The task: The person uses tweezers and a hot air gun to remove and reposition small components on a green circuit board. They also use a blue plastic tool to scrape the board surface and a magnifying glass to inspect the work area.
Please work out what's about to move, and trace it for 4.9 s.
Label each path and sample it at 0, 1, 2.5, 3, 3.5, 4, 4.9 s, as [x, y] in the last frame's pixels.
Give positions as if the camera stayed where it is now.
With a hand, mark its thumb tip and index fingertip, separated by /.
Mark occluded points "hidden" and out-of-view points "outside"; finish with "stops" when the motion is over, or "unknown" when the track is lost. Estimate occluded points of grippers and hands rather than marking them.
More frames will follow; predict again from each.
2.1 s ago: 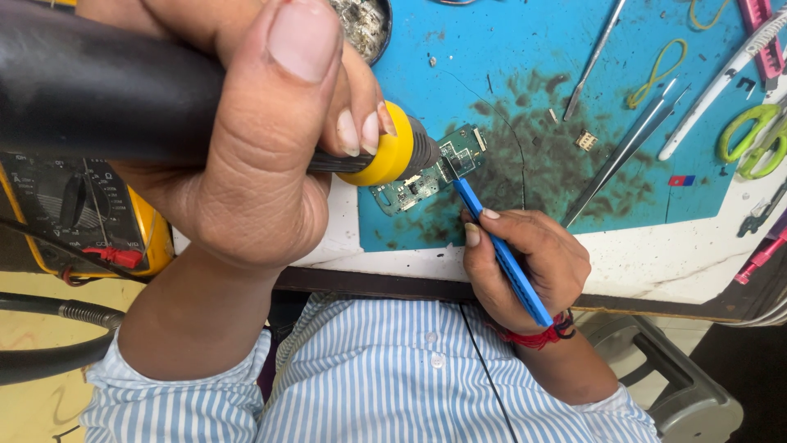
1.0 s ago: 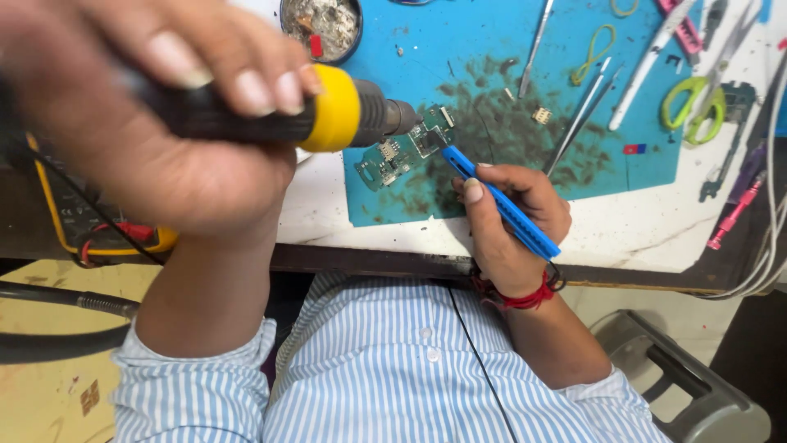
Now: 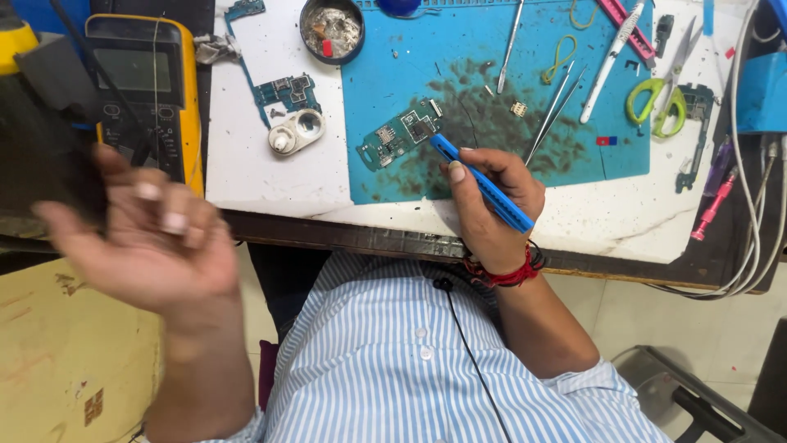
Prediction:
blue plastic craft knife: [482, 185] [607, 118] [604, 111] stops
green circuit board: [401, 134] [401, 134] [415, 120] stops
metal tweezers: [552, 114] [552, 114] [493, 182] [492, 182] [492, 183] [495, 193] [494, 178]
left hand: [40, 214]/[119, 170] [374, 115]/[387, 79] [419, 166]/[399, 143] [420, 168]/[402, 147] [417, 169]/[403, 146] [430, 174]/[417, 164] [446, 193]/[401, 147]
right hand: [458, 167]/[467, 152] [546, 141]/[585, 137] [472, 168]/[479, 149] [468, 168]/[477, 153] [470, 168]/[478, 152] [475, 179]/[484, 161] [472, 164]/[483, 151]

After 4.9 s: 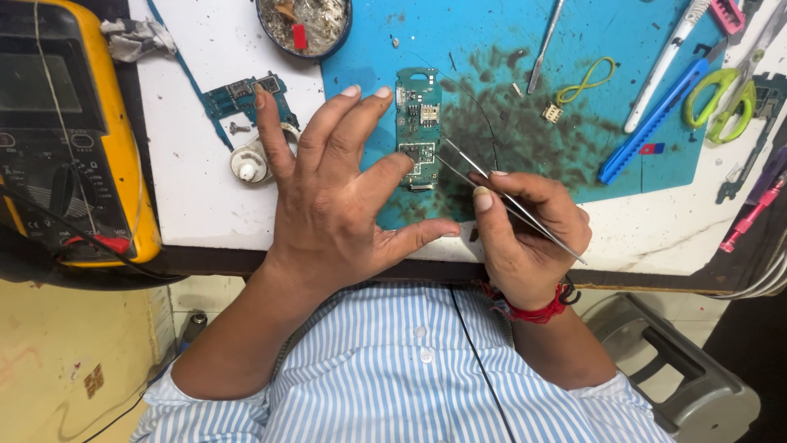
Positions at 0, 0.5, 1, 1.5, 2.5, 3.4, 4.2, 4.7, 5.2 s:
left hand: [455, 237]/[398, 167] [458, 234]/[399, 168] [458, 226]/[401, 168] [451, 214]/[403, 171] unknown

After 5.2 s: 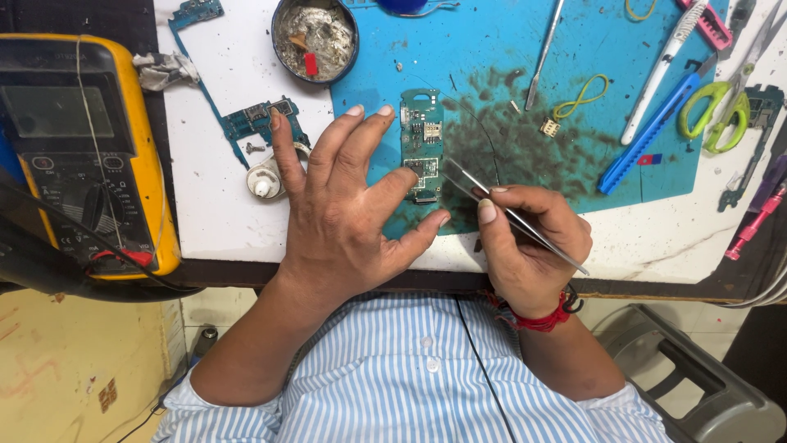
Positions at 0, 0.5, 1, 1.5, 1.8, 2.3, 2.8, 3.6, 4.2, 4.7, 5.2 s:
green circuit board: [421, 145] [426, 145] [426, 145] [433, 141] [437, 145] [432, 138] stops
metal tweezers: [516, 219] [516, 244] [563, 210] [583, 188] [586, 185] [577, 180] [577, 176] [578, 177] [583, 175] [619, 153] [619, 159]
tiny black chip: hidden hidden hidden hidden hidden hidden hidden [511, 126] [518, 122] [607, 122] [613, 130]
left hand: [446, 221]/[405, 186] [441, 234]/[431, 217] [454, 212]/[401, 162] [424, 188]/[414, 140] [431, 204]/[416, 160] [418, 209]/[401, 171] stops
right hand: [491, 203]/[502, 192] [490, 236]/[504, 219] [556, 206]/[563, 190] [565, 192]/[584, 164] [558, 179]/[573, 155] [550, 172]/[568, 151] [550, 167]/[566, 148] [550, 168]/[567, 148] [560, 169]/[575, 148] [648, 172]/[634, 170] [642, 176]/[629, 185]

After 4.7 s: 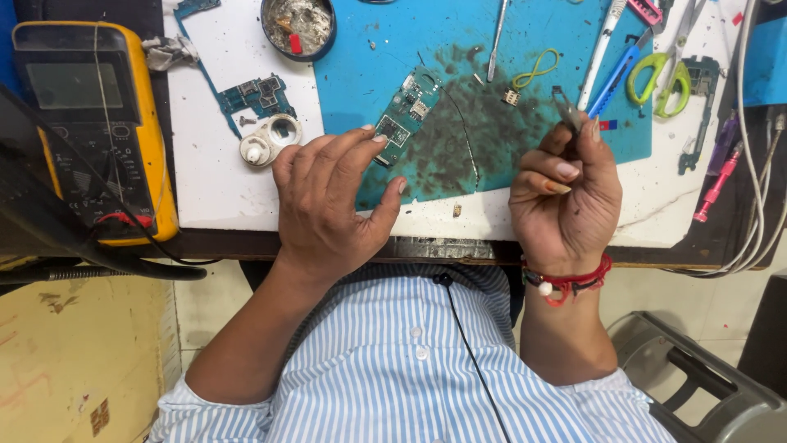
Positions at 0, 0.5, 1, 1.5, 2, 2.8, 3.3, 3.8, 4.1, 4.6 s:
metal tweezers: [572, 117] [572, 122] [568, 125] [559, 124] [531, 154] [468, 184] [464, 187] [463, 187] [464, 186] [487, 207]
tiny black chip: [557, 90] [562, 95] [559, 98] [549, 101] [472, 128] hidden hidden hidden hidden hidden
right hand: [600, 132]/[586, 130] [595, 136]/[582, 142] [591, 138]/[579, 142] [584, 138]/[572, 143] [539, 155]/[531, 142] [441, 175]/[448, 162] [437, 176]/[445, 165] [436, 177]/[443, 164] [439, 178]/[448, 164] [456, 205]/[460, 195]

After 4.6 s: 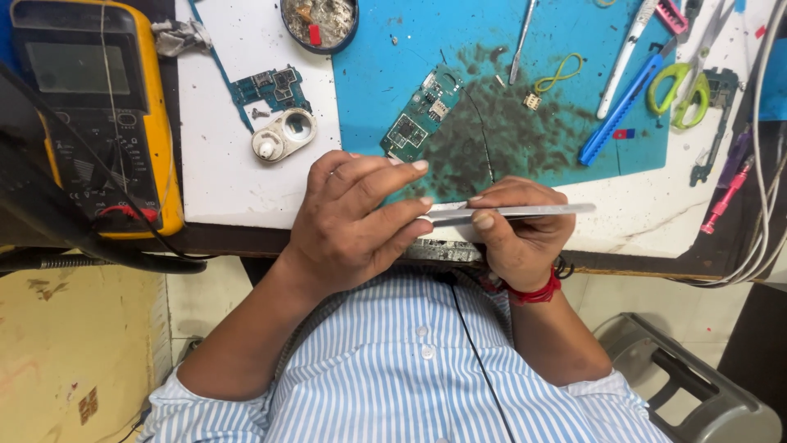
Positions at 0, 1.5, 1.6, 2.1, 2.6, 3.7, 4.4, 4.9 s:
black and yellow hot air gun: hidden [123, 152] [341, 179] [413, 233] [170, 195] [282, 31] outside outside
metal tweezers: [507, 213] [471, 259] [474, 249] [488, 199] [501, 148] [565, 88] [533, 132] [531, 131]
left hand: [432, 229]/[425, 204] [184, 267]/[118, 245] [316, 277]/[256, 253] [415, 355]/[373, 281] [66, 314]/[156, 221] outside/[363, 52] outside outside
right hand: [474, 210]/[478, 200] [430, 276]/[448, 269] [401, 272]/[414, 279] [390, 256]/[407, 249] [418, 197]/[485, 118] [531, 77]/[522, 42] [486, 125]/[497, 113] [481, 126]/[492, 114]

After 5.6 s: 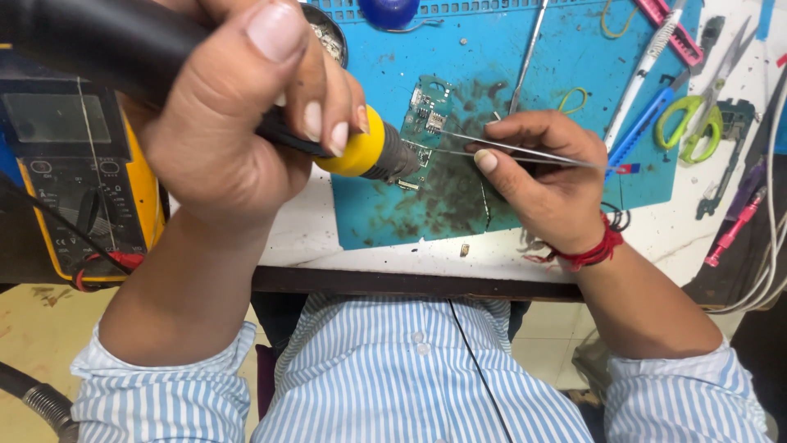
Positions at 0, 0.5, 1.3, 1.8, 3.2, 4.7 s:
black and yellow hot air gun: [184, 74] [248, 125] [253, 121] [247, 124] [301, 118] [302, 119]
metal tweezers: [516, 153] [531, 158] [525, 162] [542, 165] [514, 203] [512, 203]
left hand: [255, 28]/[276, 79] [221, 63]/[263, 72] [232, 51]/[274, 75] [234, 64]/[274, 73] [295, 44]/[331, 83] [305, 48]/[341, 73]
right hand: [486, 159]/[494, 134] [491, 174]/[495, 149] [488, 176]/[491, 156] [499, 170]/[506, 152] [476, 195]/[487, 181] [473, 195]/[484, 181]

